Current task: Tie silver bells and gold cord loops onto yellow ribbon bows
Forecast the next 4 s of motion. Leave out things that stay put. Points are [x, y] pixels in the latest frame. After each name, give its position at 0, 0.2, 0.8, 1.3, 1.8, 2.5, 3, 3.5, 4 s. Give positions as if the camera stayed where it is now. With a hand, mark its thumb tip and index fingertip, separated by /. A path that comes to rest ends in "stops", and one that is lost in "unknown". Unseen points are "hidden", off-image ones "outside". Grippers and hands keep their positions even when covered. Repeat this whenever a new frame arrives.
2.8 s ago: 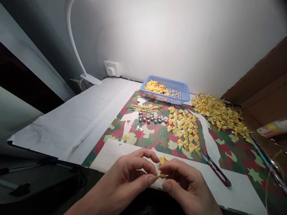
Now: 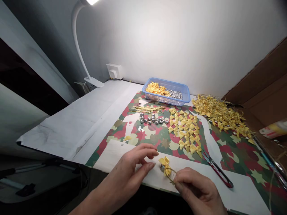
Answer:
yellow ribbon bow with silver bell: [165, 165] [166, 166] [165, 156] [167, 165] [170, 164] [166, 163] [165, 171] [161, 173] [161, 174]
gold cord loop: [172, 176] [176, 173] [173, 186] [165, 181] [165, 179] [169, 181] [167, 182] [162, 184] [159, 190]
left hand: [152, 161]/[160, 159] [162, 156]/[164, 158] [164, 150]/[161, 157] [166, 163]/[166, 171] [157, 172]/[167, 166] [160, 171]/[167, 181] [164, 176]/[165, 193] [162, 176]/[163, 188] [163, 179]/[166, 189]
right hand: [175, 180]/[174, 189] [184, 178]/[182, 187] [180, 183]/[179, 197] [170, 171]/[166, 182] [174, 177]/[166, 180] [179, 178]/[172, 174] [172, 169]/[171, 179] [168, 174]/[168, 184] [164, 176]/[168, 188]

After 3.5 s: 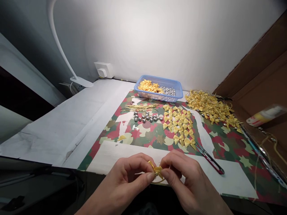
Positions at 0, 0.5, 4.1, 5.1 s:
yellow ribbon bow with silver bell: [156, 170] [156, 171] [155, 170] [155, 176]
gold cord loop: [158, 180] [155, 186] hidden hidden
left hand: [157, 172]/[158, 184] [158, 175]/[161, 185] [154, 168]/[152, 176] [155, 179]/[156, 182]
right hand: [163, 170]/[164, 180] [159, 172]/[164, 183] [165, 177]/[160, 184] unknown

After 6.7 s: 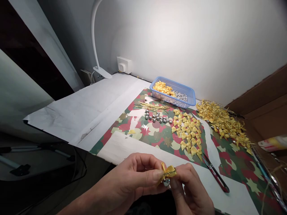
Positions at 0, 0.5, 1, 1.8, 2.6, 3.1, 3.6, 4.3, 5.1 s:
yellow ribbon bow with silver bell: [168, 173] [168, 173] [165, 164] [162, 162] [169, 181] [167, 172] [172, 190] [165, 158] [165, 166]
left hand: [167, 173]/[167, 178] [168, 176]/[167, 179] [164, 163]/[163, 174] [156, 166]/[161, 180] [171, 174]/[166, 187] [169, 170]/[166, 180] [166, 180]/[164, 202] [157, 162]/[162, 170] [154, 168]/[168, 178]

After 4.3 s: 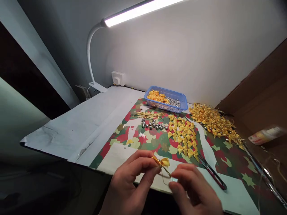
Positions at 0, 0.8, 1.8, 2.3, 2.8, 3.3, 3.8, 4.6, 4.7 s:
yellow ribbon bow with silver bell: [162, 162] [163, 169] [161, 173] [162, 175] [159, 175] [159, 171] [156, 171] [156, 166] [156, 165]
gold cord loop: [165, 179] hidden hidden hidden hidden hidden [159, 182] [152, 172] [152, 173]
left hand: [156, 167]/[161, 174] [153, 173]/[166, 180] [154, 175]/[161, 183] [153, 178]/[158, 188] [155, 178]/[160, 185] [154, 178]/[161, 179] [155, 172]/[155, 165] [148, 167]/[154, 171] [148, 167]/[154, 169]
right hand: [174, 175]/[175, 175] [173, 174]/[165, 173] [169, 173]/[168, 181] [167, 176]/[165, 173] [167, 174]/[162, 179] [167, 176]/[164, 182] [163, 171]/[164, 176] [201, 168]/[202, 156] [197, 167]/[196, 162]

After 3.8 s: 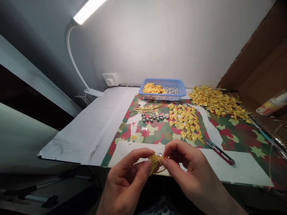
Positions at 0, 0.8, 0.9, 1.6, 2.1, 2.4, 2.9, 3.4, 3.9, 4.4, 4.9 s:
yellow ribbon bow with silver bell: [156, 161] [157, 156] [156, 155] [158, 154] [156, 154] [157, 153] [157, 153] [157, 153] [158, 155] [159, 157] [160, 160]
gold cord loop: [161, 170] [154, 162] [154, 163] [155, 165] [156, 165] hidden hidden hidden hidden hidden hidden
left hand: [154, 162]/[155, 156] [150, 158]/[155, 161] [150, 158]/[154, 159] [157, 156]/[153, 155] [154, 154]/[151, 152] [155, 154]/[152, 151] [158, 153]/[154, 152] [156, 154]/[153, 152] [157, 156]/[154, 154] [157, 158]/[155, 158] [158, 161]/[155, 152]
right hand: [164, 159]/[165, 164] [195, 152]/[193, 140] [191, 151]/[188, 147] [166, 168]/[156, 164] [167, 168]/[157, 162] [166, 167]/[157, 164] [166, 167]/[157, 164] [166, 164]/[159, 166] [165, 165]/[160, 170] [165, 166]/[162, 175] [165, 166]/[163, 175]

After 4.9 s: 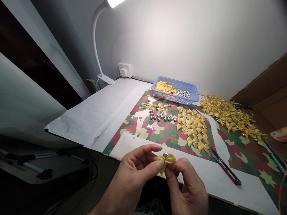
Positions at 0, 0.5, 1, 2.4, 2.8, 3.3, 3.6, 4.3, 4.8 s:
yellow ribbon bow with silver bell: [166, 160] [166, 163] [161, 169] [171, 178] [167, 164] [169, 163] [173, 161] [174, 168] [177, 184]
gold cord loop: hidden [169, 175] [166, 182] [170, 194] [166, 176] [167, 175] [167, 171] [163, 179] [167, 206]
left hand: [166, 161]/[163, 151] [165, 160]/[161, 144] [164, 164]/[164, 150] [171, 172]/[162, 169] [166, 167]/[164, 150] [166, 160]/[166, 163] [160, 164]/[156, 178] [163, 173]/[154, 187] [165, 185]/[160, 177]
right hand: [170, 167]/[167, 177] [174, 161]/[170, 162] [162, 160]/[168, 170] [187, 127]/[189, 129] [173, 168]/[173, 180] [179, 173]/[170, 179] [180, 171]/[175, 176] [184, 182]/[177, 185] [187, 194]/[182, 207]

